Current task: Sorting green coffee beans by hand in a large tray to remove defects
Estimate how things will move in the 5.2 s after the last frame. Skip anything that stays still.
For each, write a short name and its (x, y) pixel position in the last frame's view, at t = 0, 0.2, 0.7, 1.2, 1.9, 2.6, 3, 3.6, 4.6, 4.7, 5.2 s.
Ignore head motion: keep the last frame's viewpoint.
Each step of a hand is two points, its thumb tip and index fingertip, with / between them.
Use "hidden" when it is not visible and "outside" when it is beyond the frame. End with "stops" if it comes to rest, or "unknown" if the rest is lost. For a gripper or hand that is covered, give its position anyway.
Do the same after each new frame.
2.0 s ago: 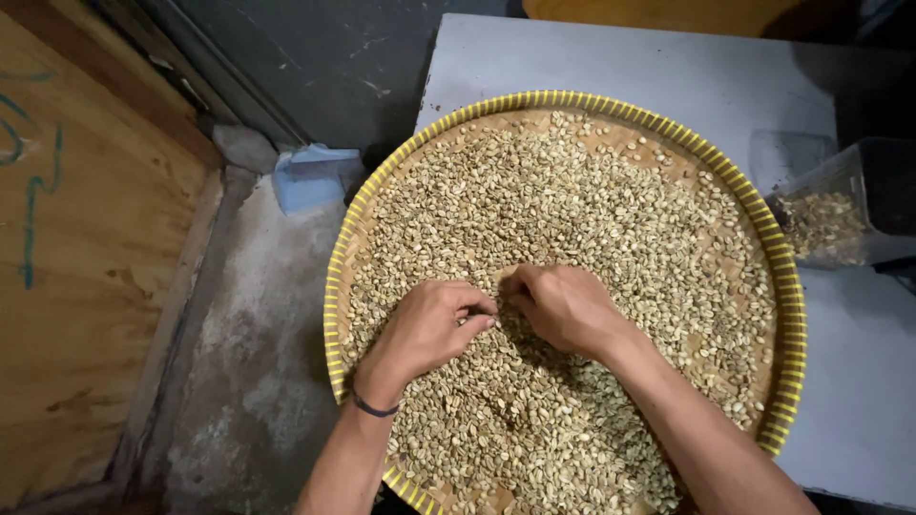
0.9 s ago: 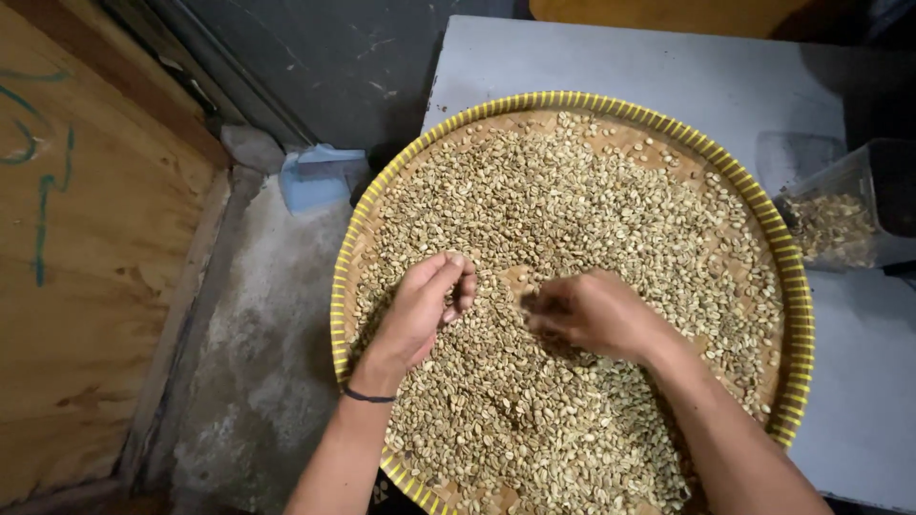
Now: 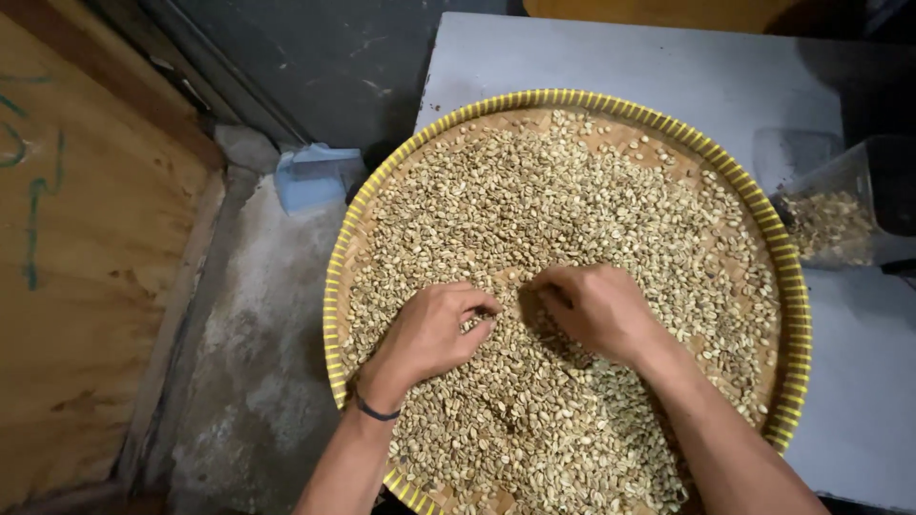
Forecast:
pile of green coffee beans: (560, 298) (560, 298) (560, 298) (560, 298) (560, 298) (560, 298) (560, 298) (560, 298) (558, 303) (554, 306) (554, 316)
left hand: (487, 325)/(499, 312) (488, 322)/(492, 320) (495, 315)/(491, 315) (499, 306)/(496, 315) (549, 273)/(550, 288) (731, 337)/(719, 257) (646, 299)/(642, 237) (623, 351)/(623, 290) (536, 335)/(558, 354) (531, 307)/(539, 337) (491, 247)/(504, 242)
right hand: (548, 304)/(534, 297) (547, 316)/(531, 312) (540, 327)/(533, 325) (558, 296)/(553, 309) (585, 271)/(565, 265) (659, 261)/(607, 246) (669, 284)/(700, 344) outside/(909, 151) (605, 350)/(572, 342) (606, 326)/(575, 306) (639, 270)/(637, 259)

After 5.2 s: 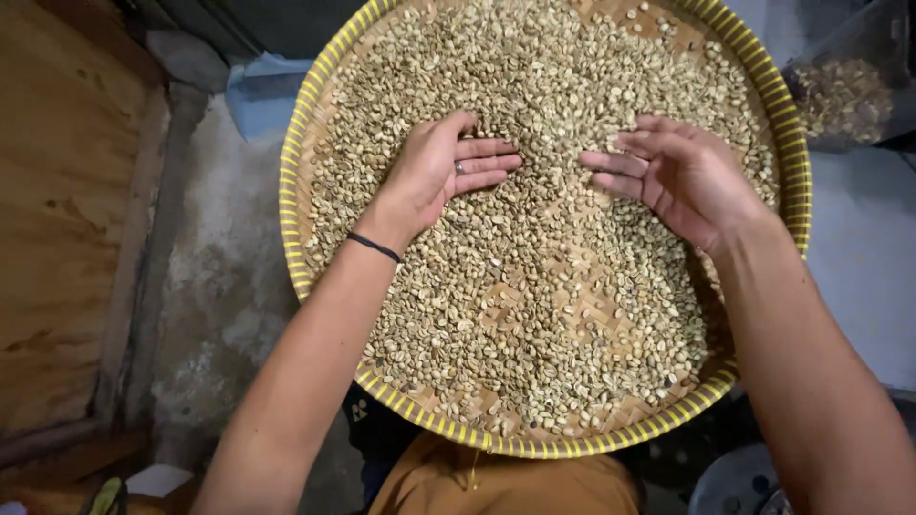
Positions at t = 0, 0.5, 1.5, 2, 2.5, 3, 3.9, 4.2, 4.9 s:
left hand: (472, 113)/(486, 117) (439, 135)/(451, 114) (629, 223)/(587, 141) (657, 278)/(625, 210) (463, 207)/(495, 187) (414, 230)/(422, 211) (413, 233)/(424, 222) (415, 224)/(428, 220) (421, 230)/(422, 232)
right hand: (637, 139)/(635, 126) (646, 161)/(626, 133) (680, 128)/(666, 123) (676, 133)/(667, 118) (571, 185)/(585, 122) (480, 241)/(471, 232) (494, 229)/(485, 222) (469, 236)/(464, 227) (498, 189)/(472, 193)

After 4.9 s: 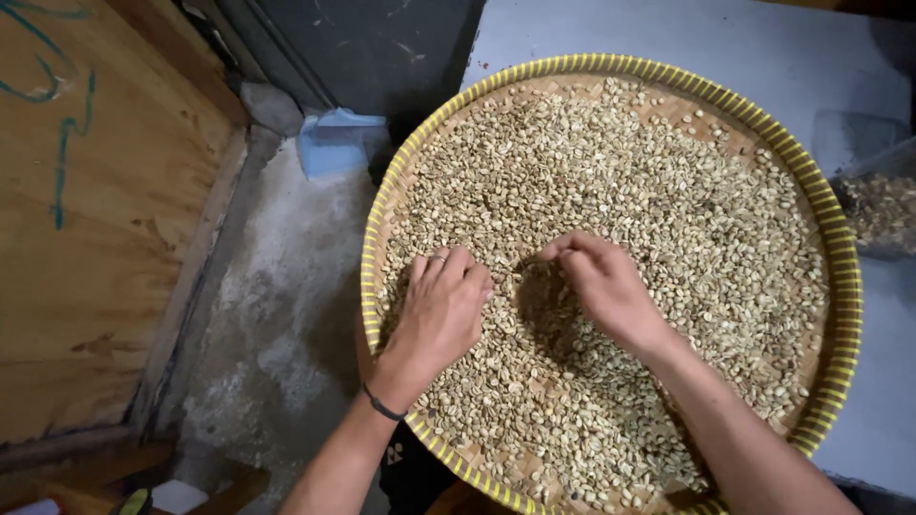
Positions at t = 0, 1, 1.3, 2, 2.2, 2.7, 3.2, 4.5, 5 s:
left hand: (480, 294)/(480, 295) (477, 281)/(492, 279) (496, 298)/(498, 302) (494, 276)/(497, 281) (483, 254)/(494, 254) (491, 294)/(490, 292) (501, 301)/(497, 309) (520, 274)/(532, 275) (543, 277)/(545, 274)
right hand: (558, 267)/(533, 268) (592, 246)/(589, 244) (593, 277)/(570, 292) (572, 280)/(555, 269) (543, 282)/(531, 268) (568, 271)/(567, 269) (587, 275)/(571, 271) (546, 313)/(549, 304) (596, 289)/(589, 295)

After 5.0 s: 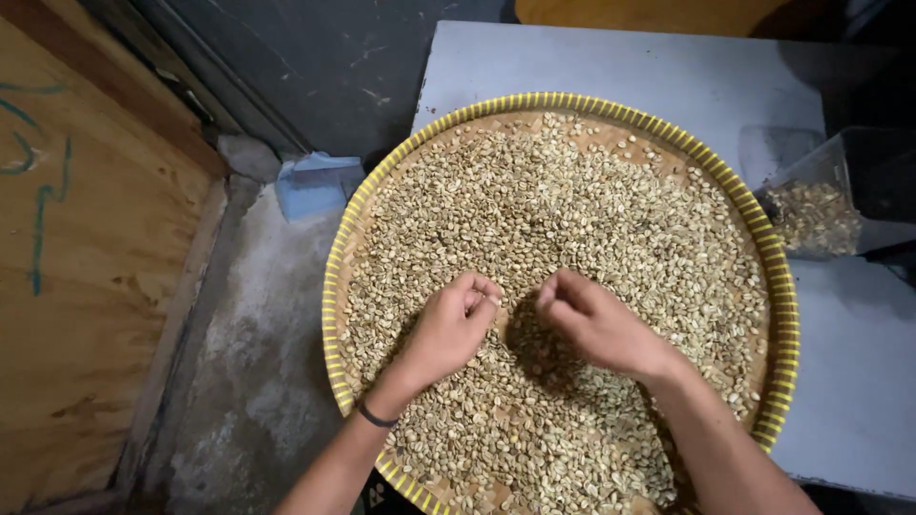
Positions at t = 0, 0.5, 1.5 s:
left hand: (495, 307)/(499, 303) (495, 262)/(522, 248) (600, 352)/(603, 283)
right hand: (544, 315)/(540, 321) (539, 278)/(516, 280) outside

